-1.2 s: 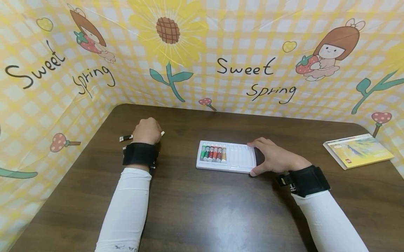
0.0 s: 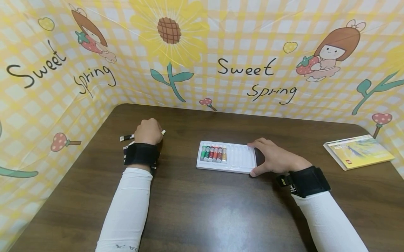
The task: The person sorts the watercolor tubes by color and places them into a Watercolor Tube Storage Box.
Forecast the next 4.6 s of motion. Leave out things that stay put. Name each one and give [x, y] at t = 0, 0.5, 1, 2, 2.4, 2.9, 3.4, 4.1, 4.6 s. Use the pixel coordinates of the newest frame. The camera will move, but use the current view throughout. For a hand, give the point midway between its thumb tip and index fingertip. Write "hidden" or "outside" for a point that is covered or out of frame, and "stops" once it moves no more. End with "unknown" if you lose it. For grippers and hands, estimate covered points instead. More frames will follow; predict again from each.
yellow watercolor tube: [163, 133] [162, 132] [163, 132] [214, 137] hidden hidden hidden hidden hidden
left hand: [154, 133] [153, 136] [156, 135] [206, 139] [222, 148] [225, 150] stops

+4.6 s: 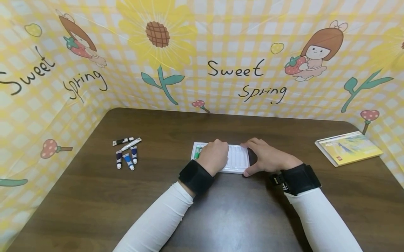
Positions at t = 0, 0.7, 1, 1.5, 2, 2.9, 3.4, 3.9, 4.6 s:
left hand: [219, 153] [219, 150] [211, 139] [167, 119] [123, 124] [121, 139] stops

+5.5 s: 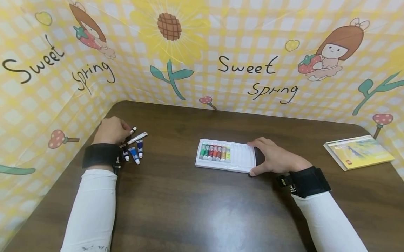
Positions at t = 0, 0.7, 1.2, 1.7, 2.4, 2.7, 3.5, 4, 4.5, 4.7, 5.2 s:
black watercolor tube: [132, 131] [130, 131] [129, 132] [134, 127] [185, 134] [206, 139] hidden hidden hidden hidden hidden
left hand: [125, 131] [123, 131] [122, 133] [127, 129] [178, 136] [197, 143] [227, 148] [229, 152] [229, 154] stops

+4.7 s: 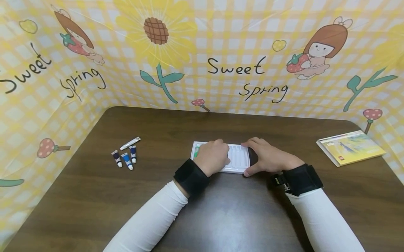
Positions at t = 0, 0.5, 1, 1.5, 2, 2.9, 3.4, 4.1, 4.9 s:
left hand: [221, 157] [220, 158] [220, 158] [196, 135] [140, 131] [128, 139] [124, 137] [125, 137] [119, 140]

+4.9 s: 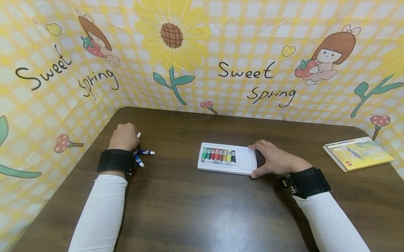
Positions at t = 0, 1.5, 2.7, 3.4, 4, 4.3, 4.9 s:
white watercolor tube: [138, 136] [142, 130] [199, 141] [232, 147] hidden hidden hidden
left hand: [130, 139] [136, 133] [192, 141] [224, 149] [234, 150] [233, 154] [232, 156]

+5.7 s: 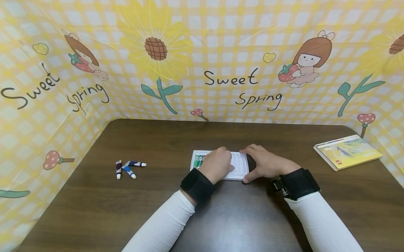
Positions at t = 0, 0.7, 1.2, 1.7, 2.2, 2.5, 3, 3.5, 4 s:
left hand: [224, 164] [225, 162] [214, 155] [172, 147] [136, 156] [132, 161] [135, 160] stops

